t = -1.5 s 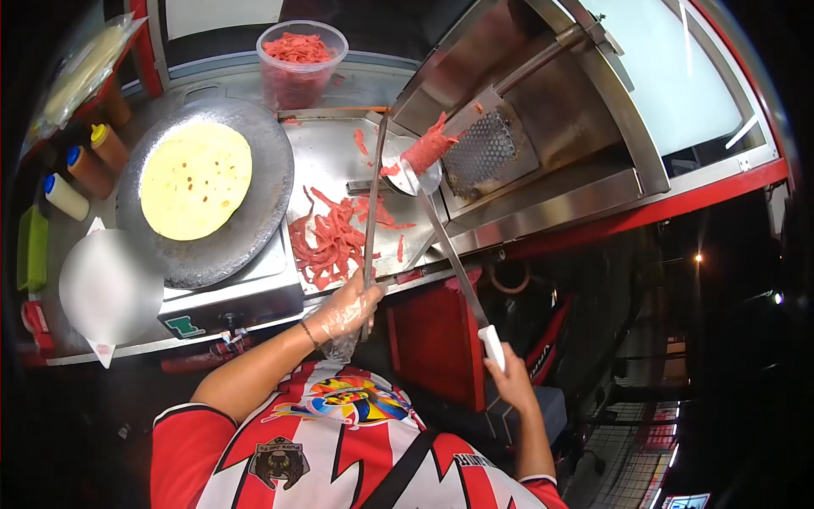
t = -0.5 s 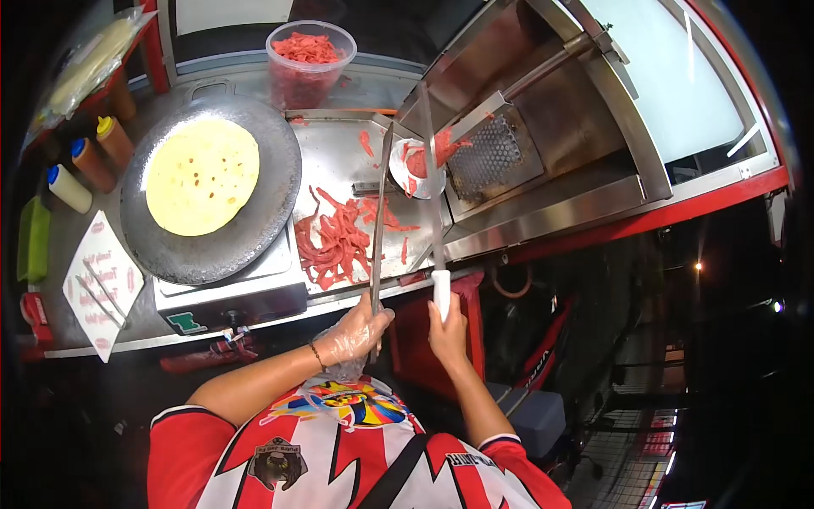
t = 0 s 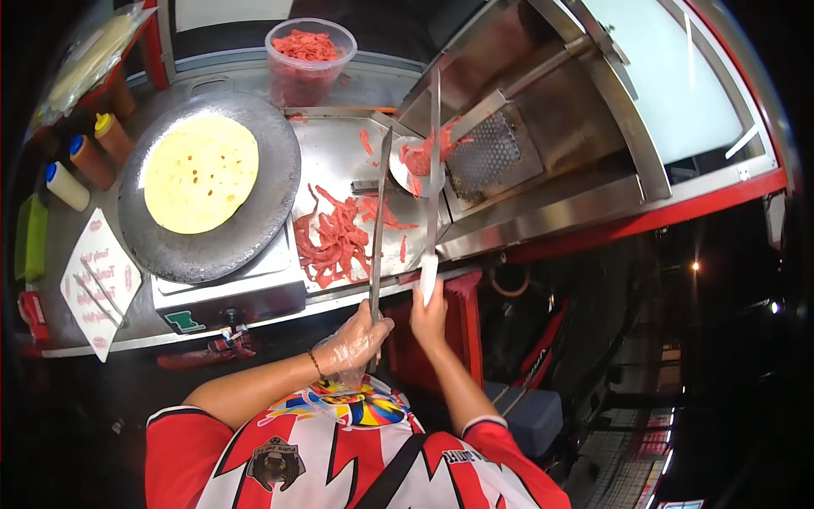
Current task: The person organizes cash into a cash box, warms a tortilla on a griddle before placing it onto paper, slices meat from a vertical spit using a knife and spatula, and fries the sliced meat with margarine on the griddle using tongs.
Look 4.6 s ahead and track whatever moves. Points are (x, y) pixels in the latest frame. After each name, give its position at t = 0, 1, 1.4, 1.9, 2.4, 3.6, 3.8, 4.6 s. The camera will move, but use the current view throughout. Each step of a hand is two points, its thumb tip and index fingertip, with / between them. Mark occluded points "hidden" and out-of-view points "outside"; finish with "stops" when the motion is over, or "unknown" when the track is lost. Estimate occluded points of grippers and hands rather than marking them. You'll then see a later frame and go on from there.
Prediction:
long knife with white handle: (434, 197) (454, 267) (440, 291) (384, 298) (294, 287) (434, 381) (431, 379) (387, 341)
long dark metal spatula: (378, 235) (380, 216) (332, 229) (105, 198) (120, 216) (276, 161) (262, 226) (333, 225)
round toasted tortilla: (201, 173) (201, 173) (201, 173) (201, 173) (205, 155) (211, 169) stops
pile of sliced red meat: (334, 235) (334, 235) (334, 235) (334, 235) (334, 235) (334, 235) (357, 260) (349, 259)
left hand: (391, 323)/(377, 322) (391, 290)/(383, 289) (299, 331)/(291, 316) (67, 348)/(59, 279) (76, 339)/(73, 285) (239, 187)/(273, 158) (185, 256)/(240, 210) (258, 247)/(318, 220)
right hand: (416, 281)/(425, 271) (468, 351)/(474, 341) (470, 371)/(473, 358) (482, 380)/(467, 347) (365, 364)/(358, 322) (478, 440)/(469, 423) (468, 436)/(459, 419) (393, 385)/(390, 363)

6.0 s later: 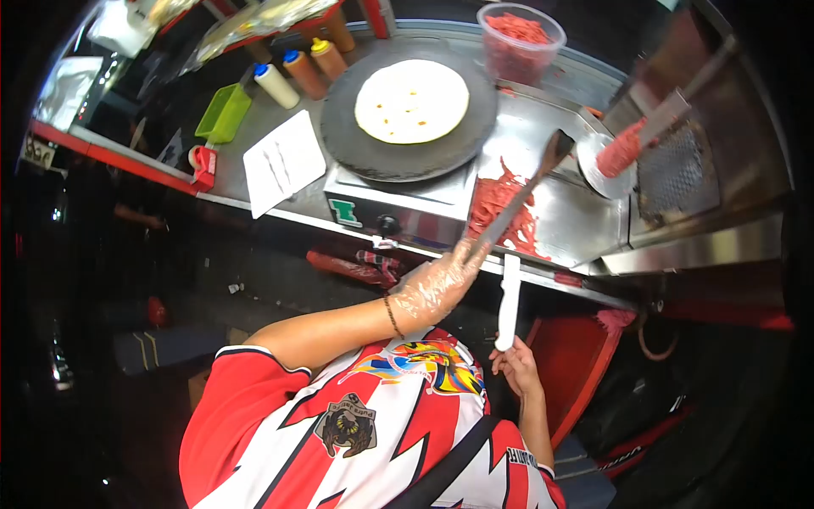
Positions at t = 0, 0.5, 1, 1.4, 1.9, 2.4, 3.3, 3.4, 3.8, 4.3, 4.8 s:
long dark metal spatula: (513, 207) (560, 221) stops
round toasted tortilla: (411, 101) (411, 101) (411, 101) (409, 101) (285, 140) (289, 165) (281, 164) stops
metal tongs: (277, 167) (277, 167) (273, 160) (378, 154) (277, 134) (463, 233) (532, 249) (513, 242) (523, 235) (434, 107) (541, 237)
pile of sliced red meat: (504, 210) (504, 210) (504, 210) (504, 210) (504, 210) (504, 210) (500, 209) (498, 207) (508, 198) (441, 84) (415, 115)
left hand: (459, 283)/(482, 243) (262, 204)/(269, 181) (263, 152)/(261, 139) (275, 159)/(271, 142) (241, 132)/(260, 134) (255, 168)/(259, 149) (276, 265)/(285, 266) (280, 265)/(285, 267) (284, 290)/(284, 289) (283, 258)/(283, 259) (274, 281)/(275, 278)
right hand: (506, 350)/(499, 340) (392, 297)/(387, 301) (273, 185)/(278, 161) (384, 187)/(380, 156) (266, 154)/(283, 143) (423, 253)/(446, 278) (529, 274)/(541, 264) (512, 276)/(523, 263) (521, 270)/(533, 255) (434, 138)/(456, 116) (544, 255)/(553, 265)

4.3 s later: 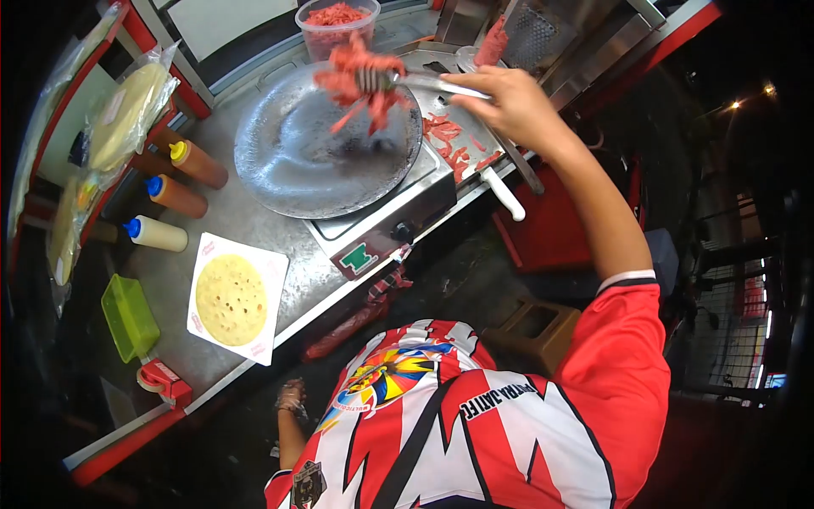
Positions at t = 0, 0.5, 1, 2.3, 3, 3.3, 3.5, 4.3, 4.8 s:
metal tongs: (424, 83) (503, 134) (503, 112) (377, 97) (328, 146) (350, 135) (353, 128) (411, 89) (493, 114)
pile of sliced red meat: (362, 80) (341, 129) (341, 129) (328, 130) stops
left hand: (303, 379)/(303, 381) (318, 403)/(315, 401) (322, 370)/(322, 372) (316, 378)/(317, 383) (192, 383)/(203, 385) (186, 317)/(189, 309) (191, 319)/(189, 310) (191, 324)/(186, 308) (189, 320)/(182, 305)
right hand: (461, 99)/(454, 78) (517, 143)/(520, 146) (505, 135)/(501, 122) (404, 122)/(394, 100) (374, 156)/(381, 131) (383, 149)/(389, 127) (388, 142)/(392, 119) (423, 107)/(419, 88) (495, 136)/(498, 124)

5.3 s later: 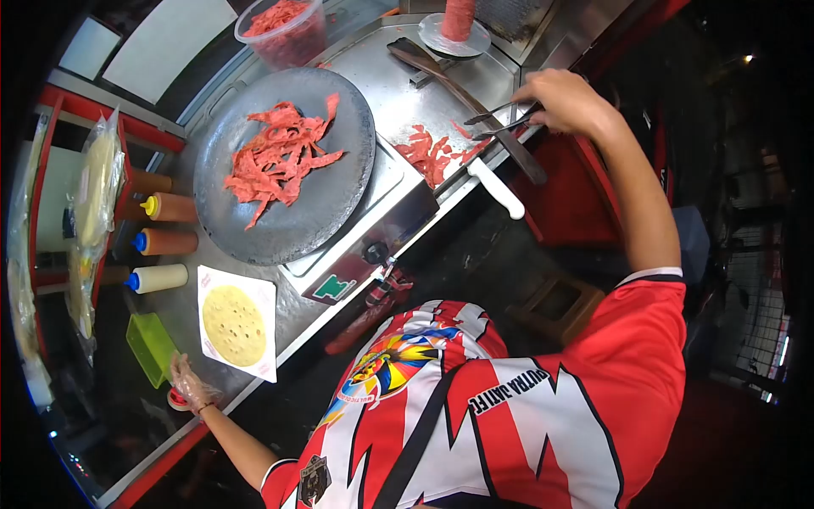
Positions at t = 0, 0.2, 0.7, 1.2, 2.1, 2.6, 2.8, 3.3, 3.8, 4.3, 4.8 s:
metal tongs: (502, 118) (493, 121) (492, 112) (445, 101) (300, 187) (307, 181) (310, 166) (323, 160) (266, 353) (246, 383) (251, 375)
blue margarine cup: (70, 224) (70, 224) (70, 224) (70, 224) (70, 224) (75, 210) (62, 238) (107, 351) (186, 358) (201, 386) (206, 380)
left hand: (182, 358)/(177, 352) (182, 358)/(178, 352) (181, 366)/(177, 358) (162, 360)/(156, 349) (72, 283)/(68, 274) (75, 204)/(61, 213) (68, 237)/(50, 235) (121, 343)/(75, 346) (215, 371)/(124, 304) (213, 395)/(164, 322) (216, 396)/(179, 316)
right hand: (537, 118)/(516, 100) (531, 104)/(497, 97) (521, 117)/(513, 106) (483, 117)/(477, 87) (330, 206)/(321, 177) (330, 197)/(334, 164) (348, 189)/(352, 153) (359, 202)/(356, 157) (329, 324)/(348, 331) (293, 384)/(296, 383) (299, 370)/(290, 367)

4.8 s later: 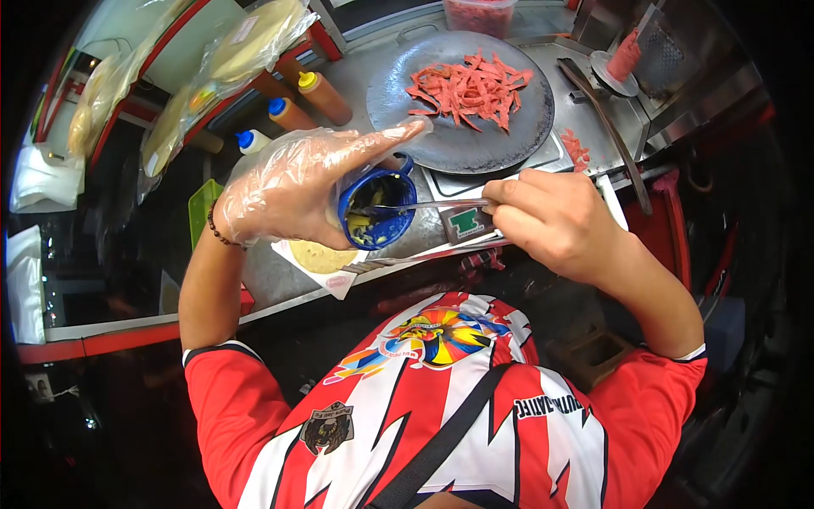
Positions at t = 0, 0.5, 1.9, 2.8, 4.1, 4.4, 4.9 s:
metal tongs: (445, 219) (529, 170) (537, 126) (494, 114) (520, 146) (517, 97) (498, 104)
pile of sliced red meat: (469, 89) (469, 89) (469, 89) (466, 81) (463, 80) (465, 85) (456, 76)
blue margarine cup: (378, 207) (329, 181) (184, 71) (193, 62) stops
yellow dollop of margarine: (361, 220) (466, 121) (454, 123) (448, 89) stops
left hand: (359, 239)/(420, 120) (328, 219)/(325, 112) (171, 81)/(187, 59) (267, 267)/(278, 244) (351, 332)/(351, 330) (353, 316)/(352, 312) (341, 341)/(340, 338)
right hand: (507, 228)/(510, 216) (548, 212)/(562, 214) (554, 164)/(570, 141) (513, 138)/(521, 117) (531, 186)/(546, 161) (530, 118)/(537, 105) (511, 133)/(519, 111)

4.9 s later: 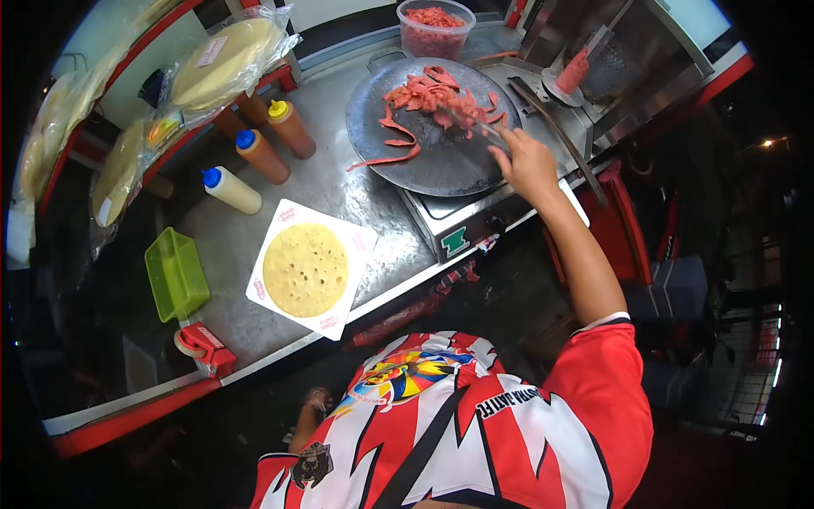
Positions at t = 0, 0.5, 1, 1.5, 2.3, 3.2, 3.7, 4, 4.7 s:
metal tongs: (478, 127) (432, 167) (496, 102) (493, 95) (411, 99) (492, 122) (489, 98) (443, 146) (467, 113)
pile of sliced red meat: (435, 102) (434, 106) (439, 112) (437, 107) (405, 119) (436, 112) (435, 109) (450, 107) (426, 101)
left hand: (327, 385)/(324, 382) (319, 373)/(317, 370) (329, 373)/(326, 370) (353, 368)/(350, 365) (322, 389)/(322, 386) (315, 376)/(314, 372) (339, 371)/(337, 366) (340, 370)/(339, 365) (313, 378)/(315, 378)
right hand: (493, 153)/(497, 132) (464, 184)/(469, 157) (510, 119)/(514, 103) (512, 115)/(510, 95) (428, 119)/(435, 102) (503, 136)/(510, 116) (507, 114)/(512, 95) (472, 162)/(469, 137) (484, 127)/(488, 109)

